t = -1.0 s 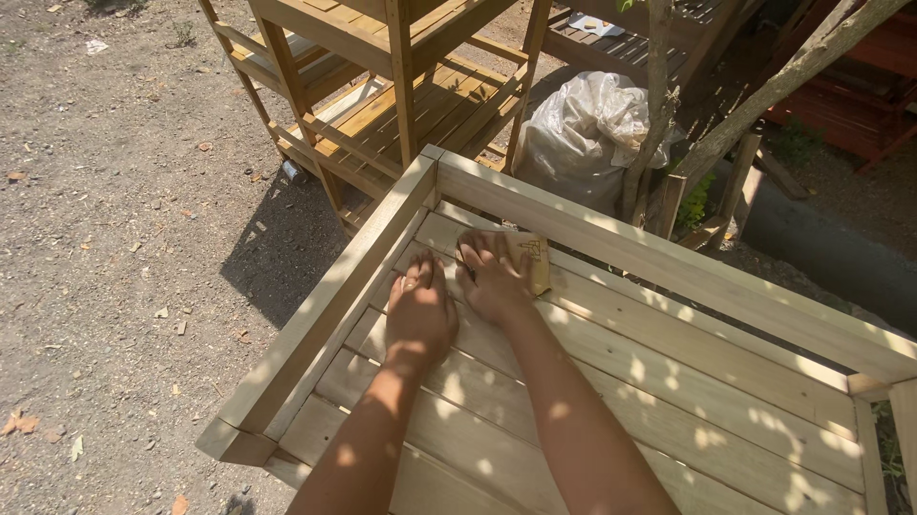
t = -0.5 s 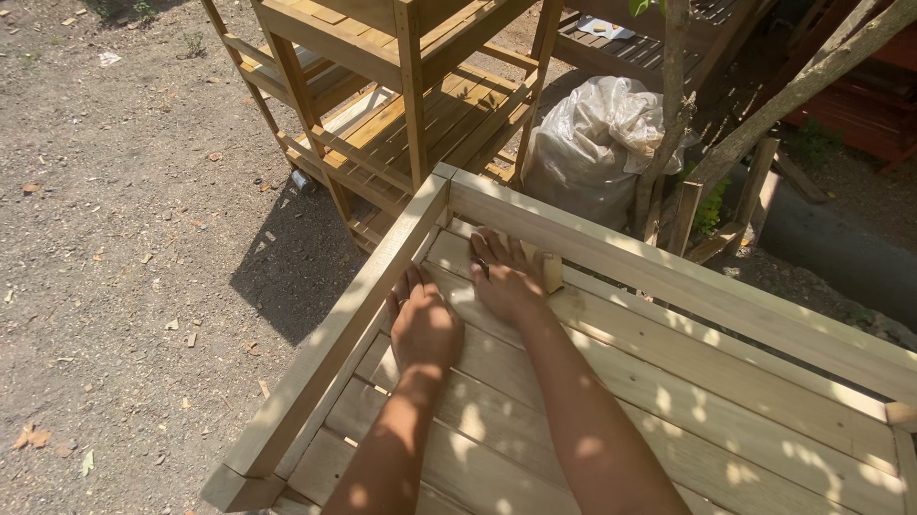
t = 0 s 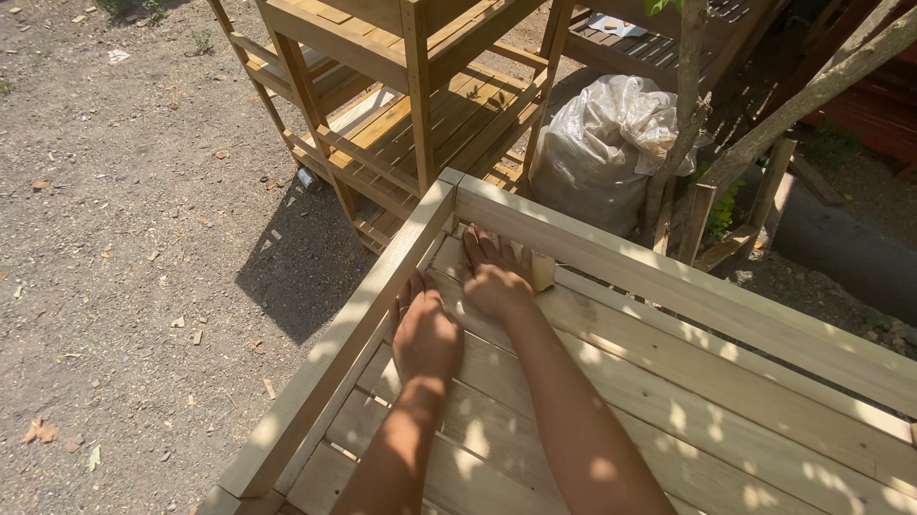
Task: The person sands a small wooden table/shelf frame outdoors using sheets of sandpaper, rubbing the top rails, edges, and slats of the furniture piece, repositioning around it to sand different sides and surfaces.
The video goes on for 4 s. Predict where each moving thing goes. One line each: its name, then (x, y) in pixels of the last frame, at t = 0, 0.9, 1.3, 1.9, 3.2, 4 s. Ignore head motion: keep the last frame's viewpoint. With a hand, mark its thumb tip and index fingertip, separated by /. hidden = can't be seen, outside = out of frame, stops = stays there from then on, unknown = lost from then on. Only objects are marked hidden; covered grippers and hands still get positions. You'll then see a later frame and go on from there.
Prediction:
tan sandpaper sheet: (533, 267) (640, 338) (569, 304) (554, 453) outside (834, 427)
pale unfinished slatted wooden shelf: (602, 422) (602, 422) (602, 422) (602, 422) (606, 434) (633, 345)
left hand: (439, 302)/(436, 286) (443, 297)/(432, 279) (438, 301)/(429, 302) (497, 372)/(498, 331) outside/(550, 504) (608, 325)/(598, 319)
right hand: (458, 266)/(467, 227) (566, 350)/(568, 302) (503, 315)/(501, 279) (463, 462)/(480, 412) outside (735, 377)/(742, 348)

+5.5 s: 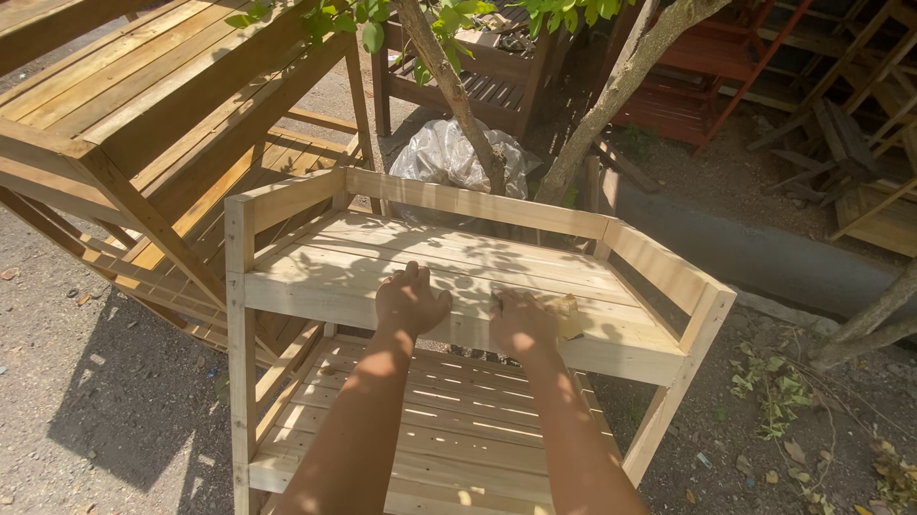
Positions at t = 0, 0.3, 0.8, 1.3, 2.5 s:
tan sandpaper sheet: (556, 313) (535, 315) (545, 317) (540, 287) (537, 255)
pale unfinished slatted wooden shelf: (461, 329) (465, 336) (466, 334) (468, 304) (468, 269)
left hand: (446, 293)/(421, 268) (454, 298)/(427, 273) (469, 311)/(439, 292) (433, 303)/(438, 281) (438, 261)/(444, 247)
right hand: (497, 305)/(505, 291) (470, 312)/(480, 294) (483, 333)/(487, 288) (494, 314)/(487, 269) (490, 272)/(489, 255)

